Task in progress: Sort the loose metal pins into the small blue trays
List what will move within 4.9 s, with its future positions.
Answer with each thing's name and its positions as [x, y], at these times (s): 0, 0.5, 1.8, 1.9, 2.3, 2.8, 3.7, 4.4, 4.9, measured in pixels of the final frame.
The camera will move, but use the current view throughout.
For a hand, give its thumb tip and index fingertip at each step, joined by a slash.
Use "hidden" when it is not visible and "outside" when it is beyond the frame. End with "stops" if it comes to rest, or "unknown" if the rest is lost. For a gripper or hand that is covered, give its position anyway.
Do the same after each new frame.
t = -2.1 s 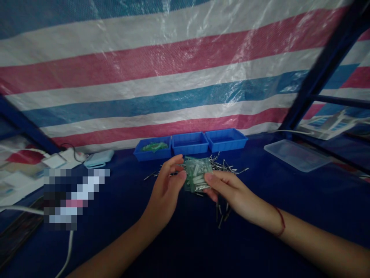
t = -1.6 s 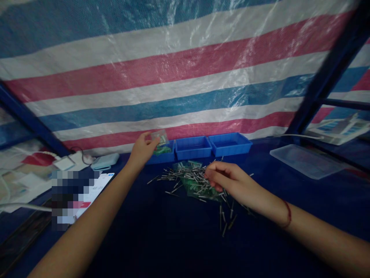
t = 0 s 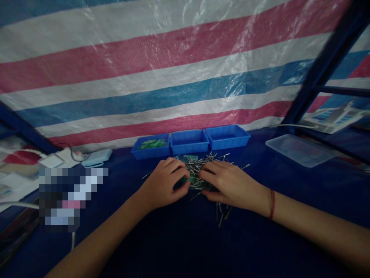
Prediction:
small green plastic packet: hidden hidden [207, 170] [207, 166] [216, 166] [154, 131] [151, 144] hidden hidden
small green plastic packet: hidden hidden hidden hidden hidden [193, 183] [195, 183] [200, 170] [203, 165]
left hand: [189, 182]/[190, 179] [200, 190]/[196, 185] [202, 165]/[201, 172] [200, 167]/[200, 166] [217, 186]/[210, 159] [152, 133]/[146, 128] [190, 179]/[188, 188] [192, 160]/[192, 173] [205, 171]/[204, 177]
right hand: [205, 192]/[203, 183] [213, 173]/[210, 173] [224, 160]/[217, 158] [223, 158]/[215, 179] [215, 165]/[222, 182] [221, 165]/[215, 178] [204, 197]/[204, 197] [206, 176]/[202, 172] [207, 175]/[208, 174]

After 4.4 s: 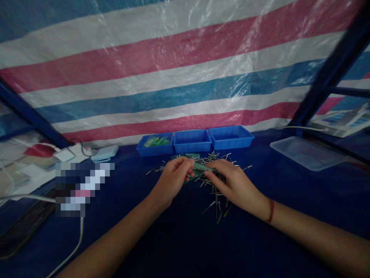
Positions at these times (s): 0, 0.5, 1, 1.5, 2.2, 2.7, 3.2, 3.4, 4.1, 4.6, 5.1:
small green plastic packet: [200, 168] [203, 163] [207, 170] [205, 166] [161, 139] [158, 139] hidden hidden hidden hidden hidden
small green plastic packet: hidden hidden hidden hidden [192, 172] [192, 172] [196, 172] [198, 169] [208, 160] [214, 166] [166, 145]
left hand: [193, 158]/[193, 171] [205, 170]/[204, 175] [207, 168]/[204, 165] [199, 176]/[209, 173] [161, 140]/[160, 137] [173, 150]/[172, 150] [192, 176]/[190, 176] [195, 168]/[192, 170] [203, 165]/[203, 166] [210, 172]/[211, 161] unknown
right hand: [206, 174]/[202, 170] [207, 173]/[208, 172] [220, 167]/[210, 162] [211, 167]/[215, 178] [211, 167]/[209, 172] [210, 169]/[209, 173] [209, 172]/[209, 175] [210, 170]/[211, 172] [215, 160]/[213, 173] [214, 166]/[216, 171] [211, 171]/[210, 157]

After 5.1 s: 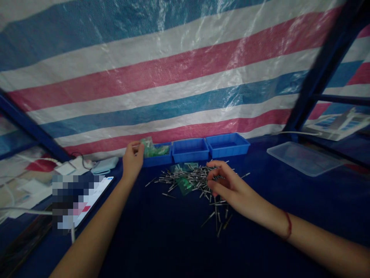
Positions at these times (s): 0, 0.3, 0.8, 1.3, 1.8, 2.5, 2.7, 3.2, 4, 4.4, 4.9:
small green plastic packet: [164, 157] [150, 150] hidden hidden hidden hidden hidden hidden hidden hidden hidden
small green plastic packet: [177, 168] [177, 168] [181, 168] [186, 166] [211, 175] [205, 183] [206, 184] [157, 151] [155, 151] hidden hidden
small green plastic packet: [191, 166] [191, 166] [191, 166] [191, 166] [191, 166] [191, 166] [191, 166] [191, 166] [188, 169] [183, 167] [204, 179]
right hand: [209, 182]/[207, 167] [209, 182]/[208, 167] [208, 184]/[207, 169] [206, 185]/[205, 175] [215, 179]/[217, 185] [213, 172]/[216, 193] [209, 175]/[216, 191] [204, 183]/[206, 202] [203, 193]/[211, 207] [202, 195]/[209, 208] [209, 175]/[211, 185]

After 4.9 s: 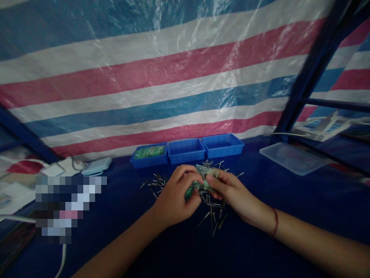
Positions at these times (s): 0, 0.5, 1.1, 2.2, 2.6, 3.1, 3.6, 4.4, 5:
small green plastic packet: [199, 179] [202, 179] [153, 143] [148, 152] hidden hidden hidden hidden hidden
small green plastic packet: [182, 190] [182, 190] [182, 190] [186, 195] [185, 190] [195, 175] [199, 174] [205, 180] [154, 144]
left hand: [197, 188]/[205, 182] [197, 170]/[206, 179] [153, 149]/[155, 146] [183, 189]/[186, 190] [180, 183]/[182, 187] [189, 170]/[198, 176] [198, 172]/[203, 179] [192, 179]/[203, 167] [155, 146]/[148, 139]
right hand: [204, 175]/[206, 185] [213, 183]/[198, 174] [200, 187]/[193, 181] [189, 203]/[186, 191] [195, 194]/[193, 198] [203, 178]/[202, 177] [204, 181]/[202, 177] [206, 170]/[207, 166] [212, 161]/[215, 160]

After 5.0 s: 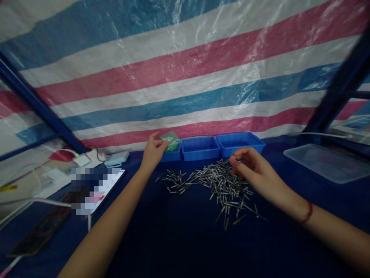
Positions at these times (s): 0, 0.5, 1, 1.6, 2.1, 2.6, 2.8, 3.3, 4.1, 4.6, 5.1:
small green plastic packet: [169, 140] [164, 147] stops
pile of metal pins: [219, 184] [219, 184] [221, 183] [211, 186] [206, 183] [211, 187] [214, 187] [213, 188] [205, 186] stops
left hand: [170, 142]/[164, 135] [172, 186]/[168, 166] [188, 204]/[185, 171] [215, 206]/[208, 171] [208, 195]/[203, 164] [210, 193]/[207, 169] [210, 193]/[208, 171] [214, 206]/[206, 168] [210, 199]/[208, 167] [203, 179]/[202, 161] [190, 154]/[187, 142]
right hand: [231, 160]/[234, 159] [253, 187]/[238, 159] [245, 203]/[228, 162] [219, 191]/[209, 176] [212, 174]/[207, 174] [219, 173]/[211, 169] [224, 164]/[213, 160] [225, 186]/[217, 169] [208, 210]/[203, 161] [212, 171]/[209, 156] [232, 150]/[229, 144]

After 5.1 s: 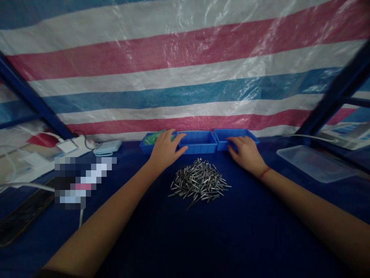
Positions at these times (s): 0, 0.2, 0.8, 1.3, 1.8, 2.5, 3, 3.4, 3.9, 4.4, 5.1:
left hand: [186, 147]/[184, 135] [184, 150]/[181, 137] [180, 149]/[175, 143] [179, 147]/[176, 144] [203, 184]/[200, 162] [199, 174]/[201, 167] [206, 184]/[208, 171] [204, 181]/[206, 166] [203, 176]/[204, 169] [202, 175]/[205, 173] [204, 177]/[206, 174]
right hand: [228, 146]/[226, 140] [229, 145]/[225, 142] [219, 154]/[214, 142] [222, 152]/[218, 142] [211, 173]/[204, 167] [206, 172]/[200, 171] [206, 174]/[200, 173] [207, 172]/[202, 170] [210, 176]/[207, 171] [207, 180]/[200, 177] [207, 178]/[204, 185]

